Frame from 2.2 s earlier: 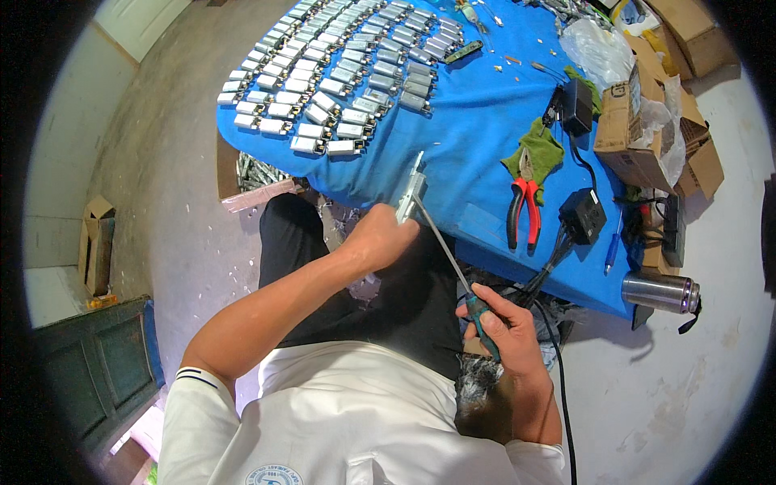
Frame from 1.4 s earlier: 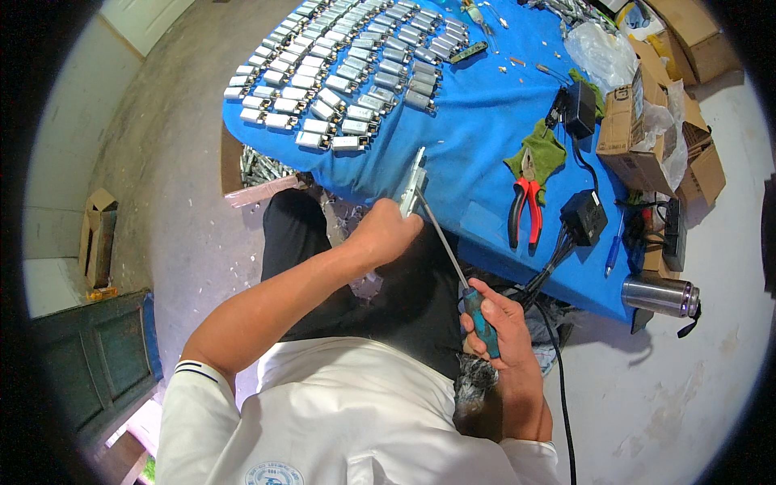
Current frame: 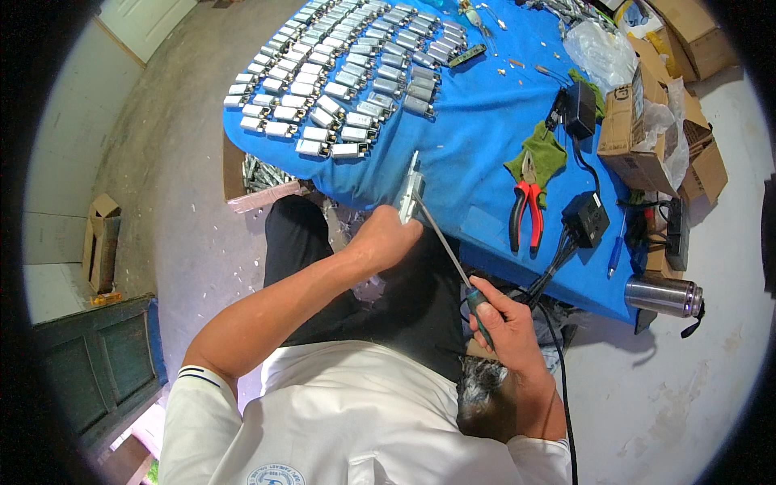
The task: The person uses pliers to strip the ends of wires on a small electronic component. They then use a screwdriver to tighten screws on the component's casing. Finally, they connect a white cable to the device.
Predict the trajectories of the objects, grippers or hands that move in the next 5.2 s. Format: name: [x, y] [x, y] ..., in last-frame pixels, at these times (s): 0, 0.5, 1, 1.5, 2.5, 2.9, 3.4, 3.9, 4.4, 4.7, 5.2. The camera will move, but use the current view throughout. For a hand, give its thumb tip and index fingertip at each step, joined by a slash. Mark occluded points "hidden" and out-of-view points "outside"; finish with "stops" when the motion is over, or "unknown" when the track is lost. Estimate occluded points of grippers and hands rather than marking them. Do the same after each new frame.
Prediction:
screwdriver with teal handle: [464, 279] [463, 276] [468, 274] [465, 275] [453, 252] [459, 278] [467, 268] [490, 248] [484, 280] [500, 299] [491, 287]
slim silver and white electronic component: [410, 195] [409, 194] [413, 195] [411, 194] [416, 312] [406, 336] [404, 328] [417, 269] [422, 231] [424, 212] [425, 205]
left hand: [412, 226]/[400, 243] [414, 225]/[403, 242] [413, 225]/[400, 243] [415, 224]/[405, 240] [422, 345]/[413, 350] [408, 353]/[391, 368] [399, 345]/[387, 361] [417, 294]/[394, 304] [427, 259]/[402, 269] [430, 238]/[408, 246] [434, 232]/[415, 240]
right hand: [481, 308]/[473, 283] [475, 305]/[474, 280] [474, 307]/[480, 275] [480, 299]/[475, 278] [422, 299]/[436, 277] [429, 311]/[435, 297] [429, 297]/[442, 288] [476, 282]/[479, 256] [489, 335]/[508, 298] [510, 349]/[522, 318] [508, 334]/[518, 305]

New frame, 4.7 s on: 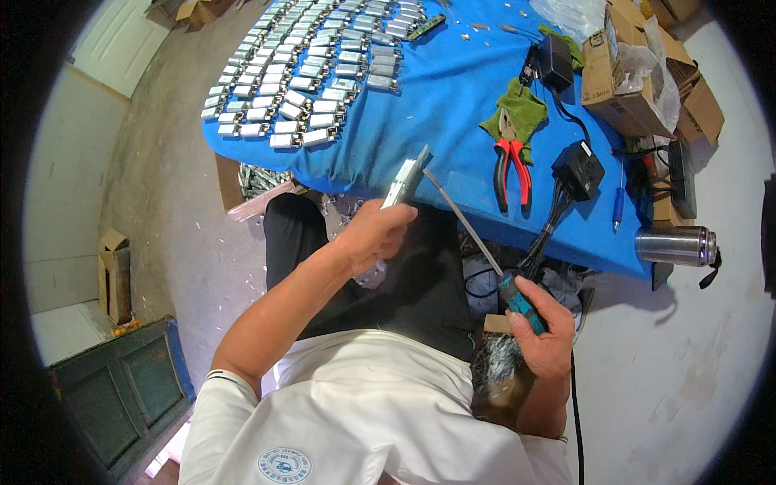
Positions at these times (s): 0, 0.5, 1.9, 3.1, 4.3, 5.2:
screwdriver with teal handle: [493, 263] [484, 252] [391, 230] [497, 235] [508, 260] [511, 251]
slim silver and white electronic component: [403, 186] [404, 179] [436, 269] [419, 185] stops
left hand: [413, 211]/[392, 222] [417, 204]/[399, 215] [430, 276]/[416, 287] [411, 194]/[403, 220] [419, 200]/[408, 222] [417, 194]/[407, 222]
right hand: [512, 315]/[520, 281] [508, 300]/[515, 268] [445, 263]/[424, 251] [516, 283]/[523, 251] [537, 305]/[534, 273] [542, 295]/[538, 261]

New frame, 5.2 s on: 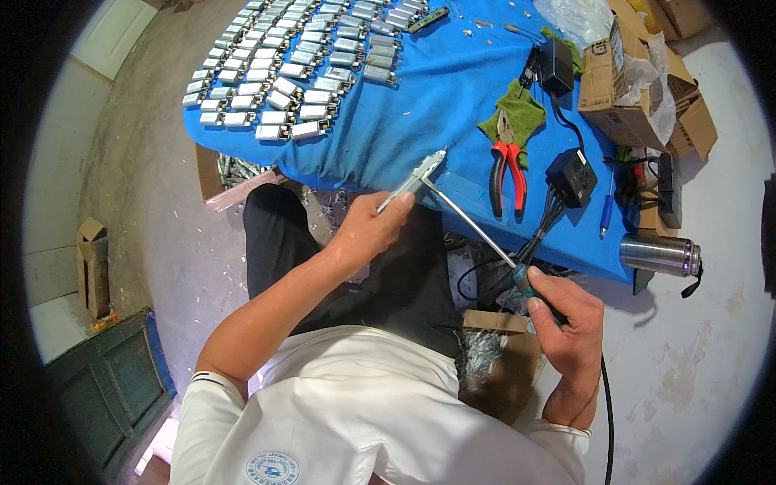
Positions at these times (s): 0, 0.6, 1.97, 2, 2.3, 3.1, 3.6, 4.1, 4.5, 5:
screwdriver with teal handle: [507, 259] [514, 255] [494, 244] [492, 242] [490, 238] [492, 230] [493, 232] [491, 232] [492, 230] [541, 222]
slim silver and white electronic component: [412, 181] [416, 183] [408, 172] [408, 171] [405, 168] [403, 167] [402, 170] [400, 164] stops
left hand: [411, 195]/[399, 223] [414, 198]/[400, 224] [410, 187]/[397, 223] [410, 187]/[396, 222] [409, 186]/[396, 223] [402, 184]/[391, 222] [405, 187]/[387, 223] [397, 182]/[381, 216] stops
right hand: [535, 303]/[534, 271] [545, 297]/[542, 264] [524, 277]/[520, 251] [521, 278]/[519, 251] [520, 272]/[515, 246] [519, 270]/[517, 240] [526, 253]/[514, 234] [514, 268]/[514, 241] [520, 257]/[512, 233] [539, 259]/[547, 232]

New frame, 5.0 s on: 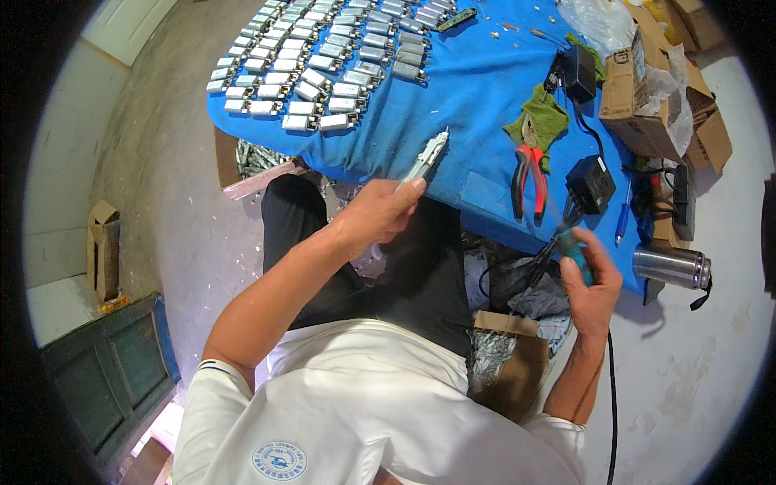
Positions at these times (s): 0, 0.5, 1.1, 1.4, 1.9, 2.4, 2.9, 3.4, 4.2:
screwdriver with teal handle: [560, 226] [464, 157] [419, 215] [412, 187] [520, 221] [495, 260] [488, 256] [491, 259] [493, 246]
slim silver and white electronic component: [423, 162] [440, 205] [454, 259] [450, 245] [416, 174] stops
left hand: [423, 179]/[407, 211] [459, 246]/[437, 262] [438, 261]/[421, 255] [457, 263]/[435, 257] [422, 187]/[404, 211] [421, 182]/[404, 210] [425, 185]/[411, 210] [426, 192]/[407, 214] [426, 191]/[408, 218]
right hand: [556, 262]/[566, 236] [439, 208]/[445, 194] [466, 266]/[448, 248] [457, 233]/[446, 214] [528, 268]/[533, 237] [516, 303]/[517, 277] [513, 300]/[510, 270] [519, 293]/[504, 265] [519, 279]/[506, 255]

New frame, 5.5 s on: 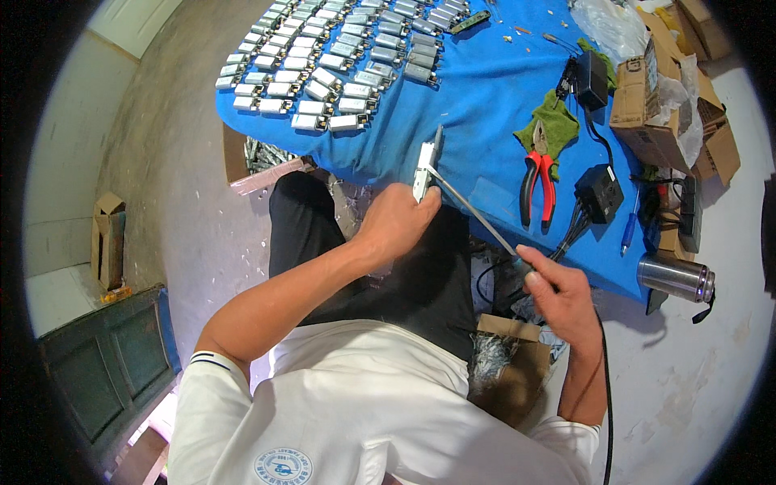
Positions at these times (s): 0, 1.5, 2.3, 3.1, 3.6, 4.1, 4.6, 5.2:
screwdriver with teal handle: [508, 247] [505, 239] [500, 237] [494, 232] [506, 215] [502, 226] [500, 235] [495, 113]
slim silver and white electronic component: [426, 169] [421, 162] [416, 163] [413, 162] [410, 166] [413, 163] [409, 164] [405, 212]
left hand: [435, 194]/[411, 221] [432, 183]/[414, 213] [430, 187]/[407, 220] [427, 192]/[398, 216] [416, 198]/[391, 222] [414, 195]/[388, 213] [410, 197]/[390, 218] [411, 243]/[392, 264]
right hand: [526, 280]/[521, 251] [534, 267]/[518, 247] [524, 275]/[515, 241] [521, 273]/[512, 241] [538, 250]/[528, 218] [528, 259]/[517, 231] [518, 265]/[518, 233] [494, 148]/[514, 130]

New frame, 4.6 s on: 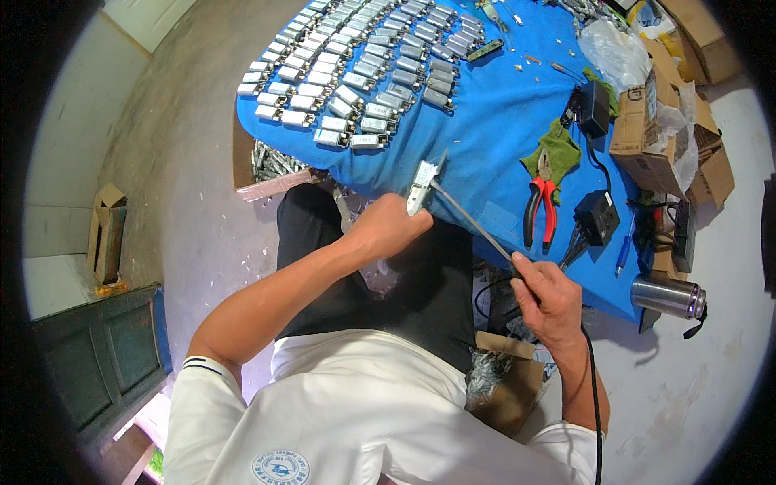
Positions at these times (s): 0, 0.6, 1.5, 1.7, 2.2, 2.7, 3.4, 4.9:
screwdriver with teal handle: [506, 255] [506, 142] [484, 140] stops
slim silver and white electronic component: [422, 184] [416, 230] [429, 357] [433, 363] [437, 375] [432, 372] [425, 377] [412, 367]
left hand: [421, 216]/[401, 235] [421, 260]/[401, 278] [424, 371]/[410, 379] [430, 374]/[412, 375] [437, 381]/[420, 382] [432, 374]/[413, 376] [415, 351]/[409, 363] [399, 336]/[393, 346]
right hand: [520, 283]/[521, 254] [502, 173]/[521, 157] [427, 358]/[419, 343] [432, 360]/[426, 349] [438, 369]/[432, 351] [442, 371]/[439, 349] [451, 370]/[443, 355] [436, 382]/[438, 369]

